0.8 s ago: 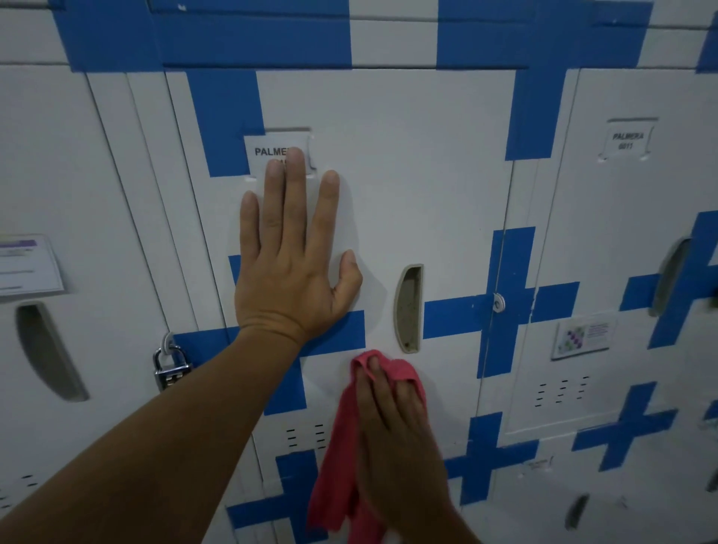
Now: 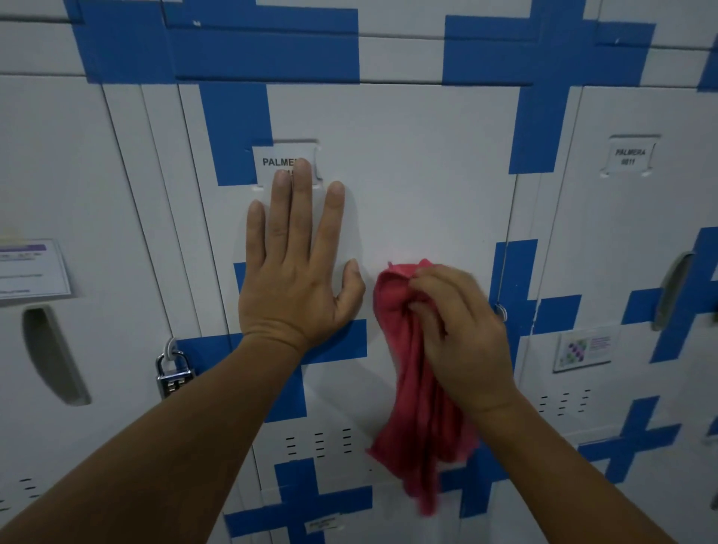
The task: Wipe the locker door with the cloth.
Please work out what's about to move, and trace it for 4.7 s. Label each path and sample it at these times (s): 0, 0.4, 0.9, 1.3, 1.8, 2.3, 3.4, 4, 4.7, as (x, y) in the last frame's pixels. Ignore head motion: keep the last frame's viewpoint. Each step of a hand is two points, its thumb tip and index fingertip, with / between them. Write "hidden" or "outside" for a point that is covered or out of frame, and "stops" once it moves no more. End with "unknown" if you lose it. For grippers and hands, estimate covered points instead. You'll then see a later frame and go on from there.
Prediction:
red cloth: (415, 387) (405, 404) (397, 430) (394, 453) (395, 391) (355, 459) (403, 465) (386, 458) (440, 480)
right hand: (427, 294)/(419, 276) (421, 301)/(425, 288) (395, 361)/(403, 300) (404, 381)/(418, 366) (385, 378)/(398, 369) (369, 382)/(388, 341) (396, 363)/(408, 309) (393, 371)/(385, 381) (404, 389)/(404, 376)

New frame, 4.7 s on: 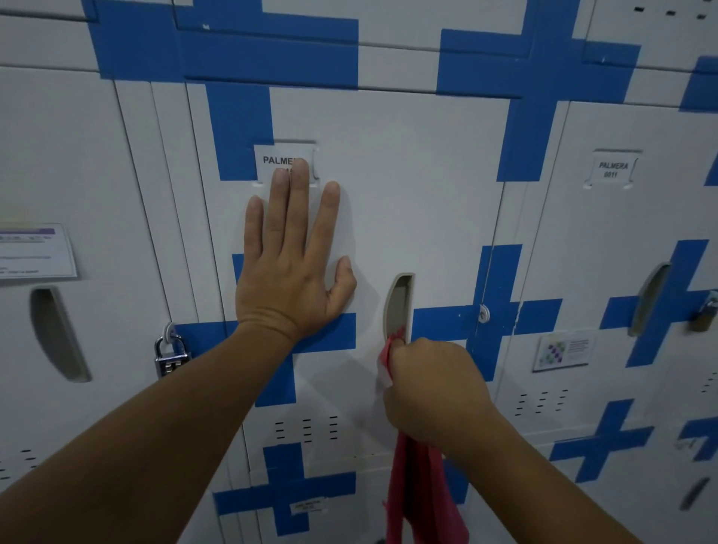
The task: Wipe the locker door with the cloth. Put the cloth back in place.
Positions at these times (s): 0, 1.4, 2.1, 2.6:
red cloth: (417, 466) (388, 470) outside outside
left hand: (340, 249)/(321, 175) (340, 253)/(321, 180) outside outside
right hand: (389, 380)/(390, 368) (398, 357)/(402, 376) outside/(615, 527) outside

